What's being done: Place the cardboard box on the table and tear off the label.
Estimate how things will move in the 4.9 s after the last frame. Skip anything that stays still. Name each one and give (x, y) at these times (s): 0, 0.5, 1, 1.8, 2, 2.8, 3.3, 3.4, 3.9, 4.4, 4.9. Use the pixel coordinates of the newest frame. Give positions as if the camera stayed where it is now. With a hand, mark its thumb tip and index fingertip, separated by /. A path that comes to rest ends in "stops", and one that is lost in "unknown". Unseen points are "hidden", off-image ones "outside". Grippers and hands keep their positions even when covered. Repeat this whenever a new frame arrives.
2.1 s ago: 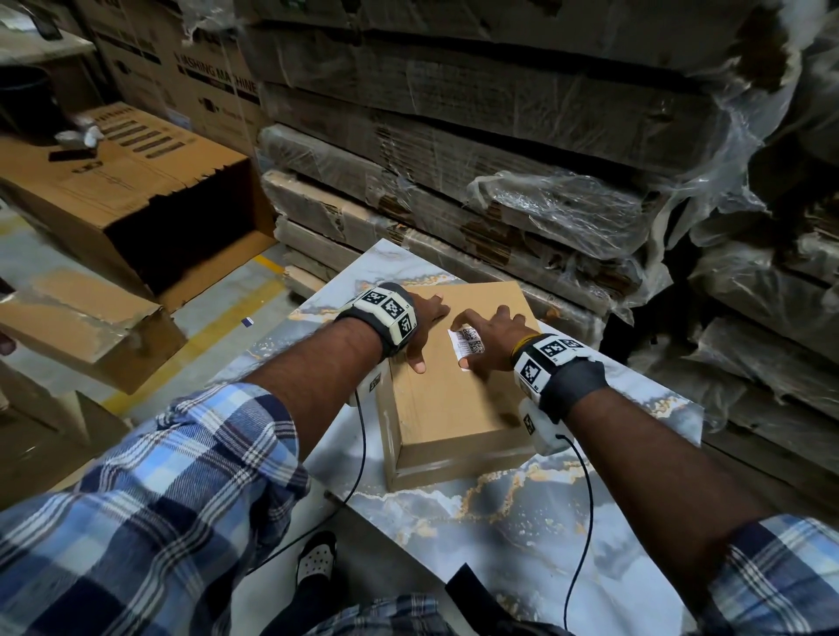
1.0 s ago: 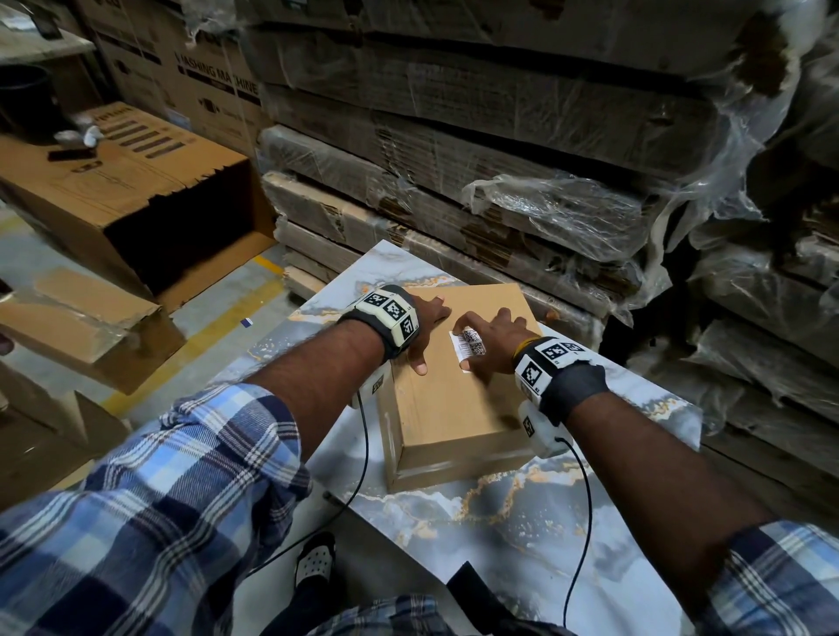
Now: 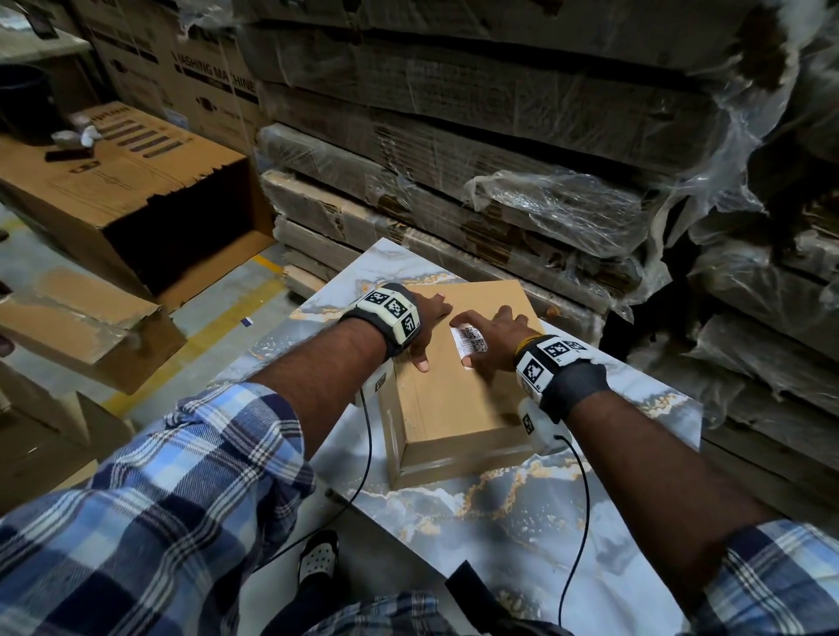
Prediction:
right hand: (463, 361)/(459, 326) (463, 361)/(463, 328) (463, 361)/(463, 328) (464, 360)/(461, 325) (464, 361)/(461, 325) (464, 360)/(463, 327) (464, 361)/(460, 326) (463, 360)/(460, 327) (465, 361)/(472, 326) stops

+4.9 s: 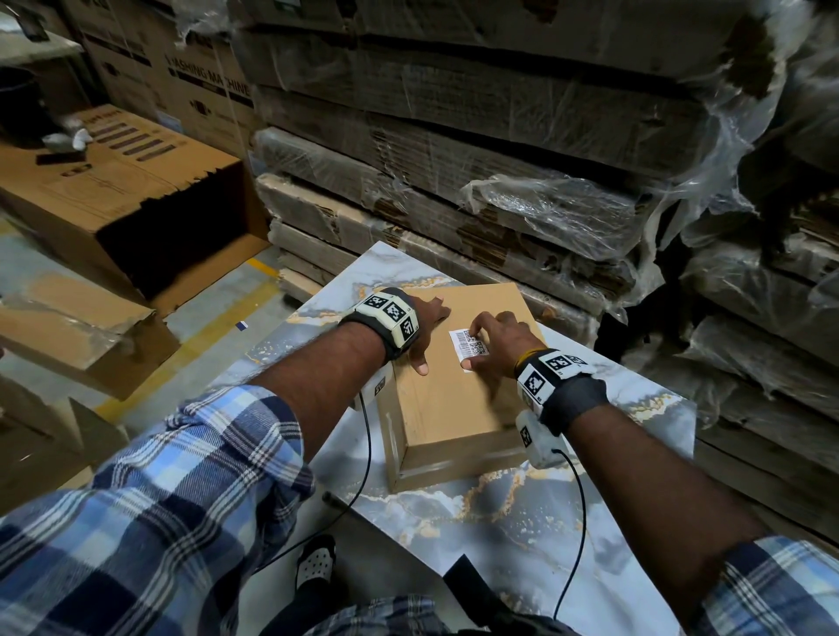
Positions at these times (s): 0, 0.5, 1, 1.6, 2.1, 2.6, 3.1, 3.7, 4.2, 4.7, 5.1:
right hand: (465, 365)/(474, 331) (464, 365)/(477, 327) (465, 365)/(475, 333) (464, 365)/(476, 335) (463, 365)/(473, 332) (463, 364)/(467, 331) (462, 362)/(457, 329) (465, 365)/(478, 331) (464, 365)/(477, 330) (465, 349)/(476, 329) (480, 318)/(480, 315)

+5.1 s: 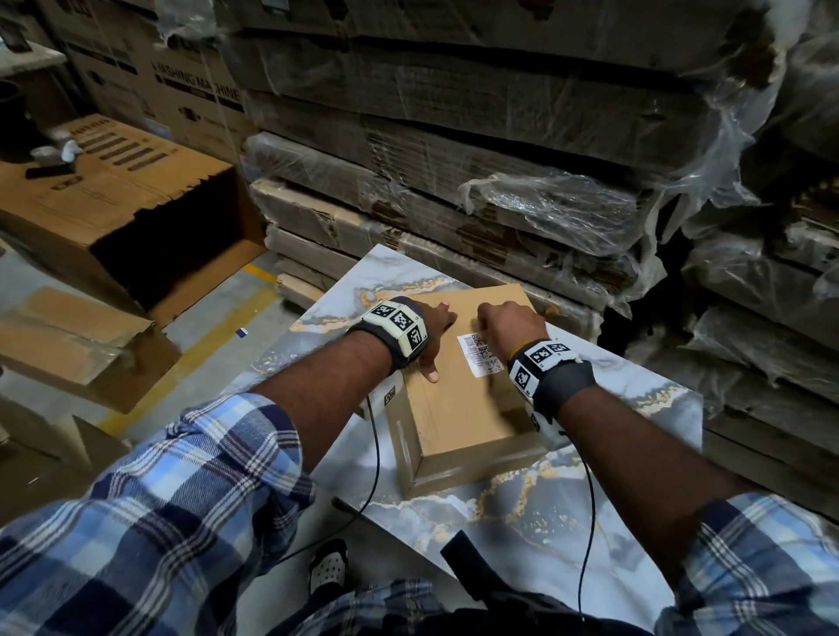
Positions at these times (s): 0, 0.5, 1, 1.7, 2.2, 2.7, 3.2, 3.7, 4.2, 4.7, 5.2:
white barcode label: (480, 353) (480, 353) (479, 354) (479, 353) (479, 354) (479, 354) (480, 354) (482, 351) (485, 351) (486, 337) (483, 330)
left hand: (428, 378)/(453, 310) (430, 379)/(453, 309) (428, 378)/(452, 311) (429, 380)/(452, 311) (429, 379)/(453, 312) (429, 379)/(453, 313) (429, 379)/(452, 311) (429, 379)/(453, 312) (428, 379)/(454, 314) (430, 380)/(452, 314) (481, 346)/(464, 318)

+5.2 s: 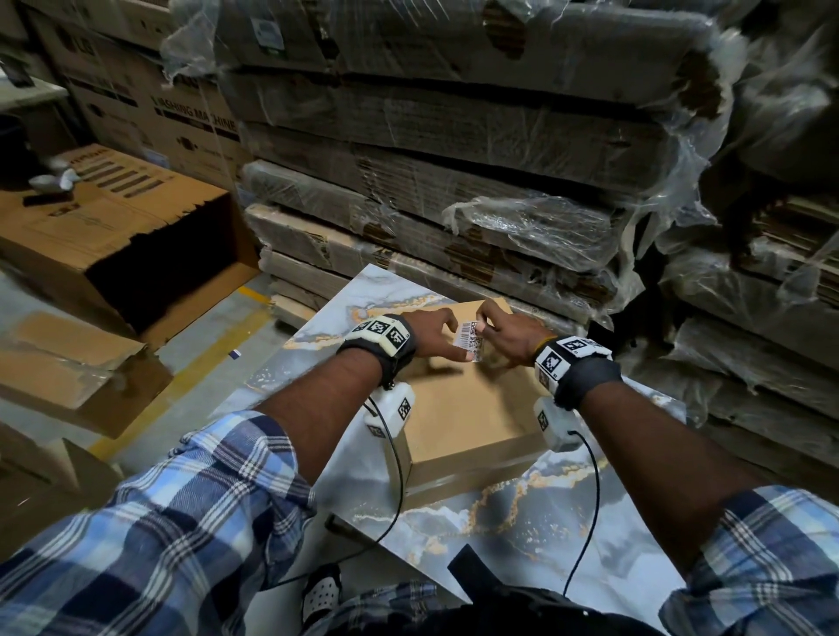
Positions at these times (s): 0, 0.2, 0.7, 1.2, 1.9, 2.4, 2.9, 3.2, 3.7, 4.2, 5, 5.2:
white barcode label: (468, 340) (467, 343) (460, 333) (461, 301) (467, 306) (468, 310) (467, 309) (465, 313) (467, 311) (466, 315) stops
left hand: (466, 355)/(451, 330) (457, 341)/(453, 331) (451, 330)/(445, 323) (425, 365)/(440, 299) (422, 369)/(450, 301) (423, 369)/(451, 305) stops
right hand: (478, 325)/(486, 327) (477, 326)/(484, 329) (479, 328)/(476, 303) (439, 396)/(451, 356) (425, 411)/(447, 358) (437, 425)/(450, 375) (436, 425)/(448, 376) (424, 416)/(447, 365) (433, 428)/(450, 374) (443, 434)/(450, 380) (432, 425)/(449, 374) (431, 394)/(447, 353)

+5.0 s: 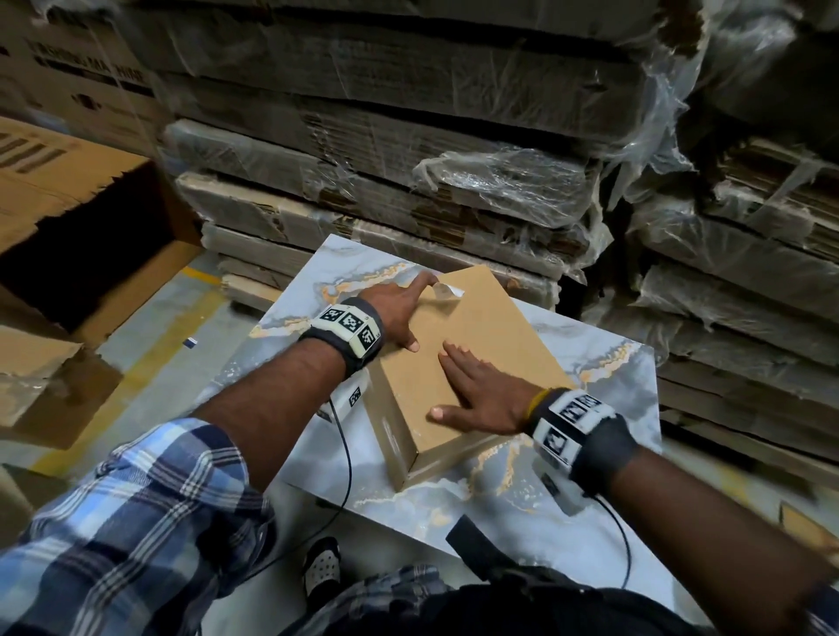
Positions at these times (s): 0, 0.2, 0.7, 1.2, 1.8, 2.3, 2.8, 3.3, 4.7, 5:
right hand: (433, 410)/(441, 352) (427, 377)/(437, 330) (422, 378)/(439, 328) (423, 400)/(439, 341) (440, 412)/(445, 356) (439, 393)/(447, 343) (433, 380)/(451, 331) (422, 388)/(443, 334) (425, 420)/(435, 357) (429, 385)/(448, 333)

